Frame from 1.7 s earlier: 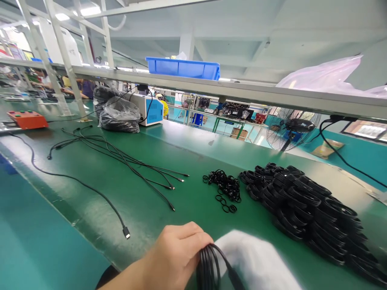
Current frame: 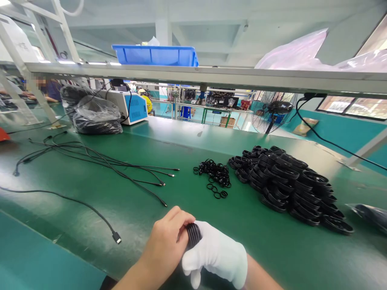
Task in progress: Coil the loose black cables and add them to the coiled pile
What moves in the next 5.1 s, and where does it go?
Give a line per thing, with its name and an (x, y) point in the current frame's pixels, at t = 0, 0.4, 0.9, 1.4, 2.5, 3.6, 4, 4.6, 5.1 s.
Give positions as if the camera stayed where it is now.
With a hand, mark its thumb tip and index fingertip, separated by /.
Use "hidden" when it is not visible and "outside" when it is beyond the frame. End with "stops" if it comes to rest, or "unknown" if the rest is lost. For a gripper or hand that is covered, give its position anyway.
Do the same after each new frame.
black USB cable: (193, 240) (194, 238) (203, 229) (217, 228) (217, 224) (199, 243) (199, 241) (210, 229) (221, 238)
small black elastic band: (210, 186) (210, 186) (210, 186) (210, 186) (202, 231) (202, 245) (204, 252) (209, 237) (217, 233)
left hand: (180, 228)/(194, 228) (182, 225)/(194, 227) (189, 213)/(196, 207) (198, 205)/(208, 205) (199, 236)/(196, 236) (194, 263)/(206, 236) (196, 259)/(199, 247) (199, 256)/(204, 262) (208, 234)/(204, 229)
right hand: (182, 268)/(185, 260) (184, 260)/(185, 255) (193, 235)/(186, 232) (204, 235)/(199, 227) (204, 228)/(206, 222) (182, 264)/(192, 208) (192, 261)/(197, 208) (211, 257)/(207, 229) (225, 265)/(207, 228)

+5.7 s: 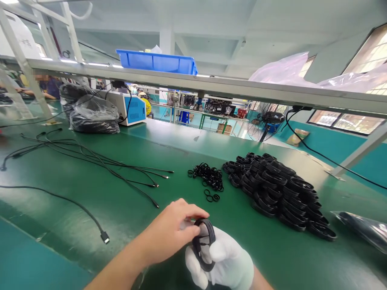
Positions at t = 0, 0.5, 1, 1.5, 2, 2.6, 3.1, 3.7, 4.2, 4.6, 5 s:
black USB cable: (204, 243) (191, 235) (193, 229) (191, 231) (190, 235) (188, 240) (188, 239) (190, 234) (190, 231) (192, 228) (195, 238)
left hand: (194, 226)/(205, 215) (200, 221)/(196, 217) (189, 211)/(188, 219) (194, 230)/(189, 232) (191, 228)/(187, 235) (179, 226)/(188, 227) (177, 222)/(187, 222) (179, 223)/(193, 221) (179, 220)/(189, 217) (185, 233)/(186, 244) (184, 226)/(192, 212)
right hand: (212, 251)/(181, 236) (184, 235)/(183, 218) (187, 245)/(184, 220) (184, 245)/(183, 227) (186, 247)/(185, 231) (182, 261)/(177, 230) (191, 234)/(178, 228) (183, 252)/(178, 229) (186, 246)/(181, 224) (188, 244)/(183, 225) (201, 227)/(174, 243)

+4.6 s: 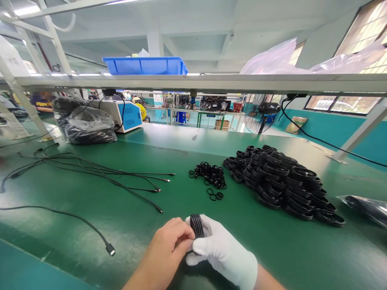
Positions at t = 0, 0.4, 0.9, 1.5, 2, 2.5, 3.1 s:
black USB cable: (197, 230) (201, 240) (194, 233) (196, 232) (196, 231) (196, 232) (194, 240)
left hand: (190, 237)/(192, 248) (189, 229)/(196, 214) (180, 209)/(186, 205) (192, 237)/(190, 243) (187, 230)/(191, 236) (187, 222)/(191, 212) (170, 206)/(173, 209)
right hand: (194, 248)/(188, 228) (206, 229)/(180, 249) (193, 241)/(185, 227) (194, 244)/(183, 231) (197, 239)/(187, 231) (204, 217)/(184, 235) (205, 220)/(202, 212)

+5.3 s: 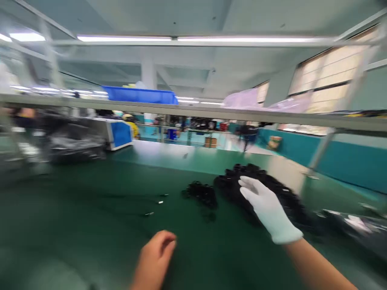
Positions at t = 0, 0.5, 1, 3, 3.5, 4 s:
black USB cable: hidden outside outside (129, 278) (134, 256) (137, 285)
left hand: (172, 244)/(175, 245) outside/(85, 284) (160, 277)/(174, 267) unknown

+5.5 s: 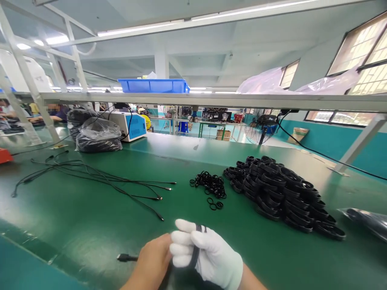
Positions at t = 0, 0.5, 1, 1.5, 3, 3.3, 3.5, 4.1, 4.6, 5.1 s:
black USB cable: (195, 254) (193, 250) (192, 265) (197, 266) (211, 268) (208, 267) (200, 272) (192, 248) (194, 249) (189, 251)
left hand: (175, 244)/(180, 255) (184, 260)/(183, 260) (179, 229)/(184, 235) (189, 248)/(188, 241) (197, 263)/(212, 250) (202, 260)/(214, 253) (194, 256)/(208, 256) (186, 239)/(200, 245) (191, 235)/(191, 231) (182, 244)/(190, 238)
right hand: (198, 237)/(192, 233) (180, 242)/(176, 236) (182, 255)/(169, 266) (194, 263)/(175, 272) unknown

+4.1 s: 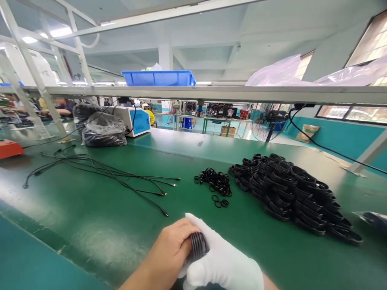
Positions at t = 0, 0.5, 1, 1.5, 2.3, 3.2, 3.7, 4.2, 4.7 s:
black USB cable: (197, 248) (200, 249) (194, 250) (195, 254) (198, 250) (207, 223) (203, 231) (195, 239) (191, 240)
small black elastic band: (218, 204) (218, 204) (218, 204) (218, 204) (218, 204) (203, 221) (190, 237) (184, 248) (189, 247)
left hand: (191, 238)/(206, 245) (196, 234)/(196, 230) (187, 242)/(195, 237) (184, 242)/(196, 244) (185, 234)/(197, 225) (197, 208)/(193, 212) (189, 243)/(186, 245) (173, 251)/(177, 257) (181, 258)/(195, 227)
right hand: (187, 289)/(184, 219) (189, 256)/(184, 256) (184, 274)/(179, 263) (183, 277)/(179, 266) (187, 260)/(184, 257) (196, 230)/(194, 217) (194, 234)/(197, 227) (192, 245)/(191, 233) (178, 265)/(191, 213)

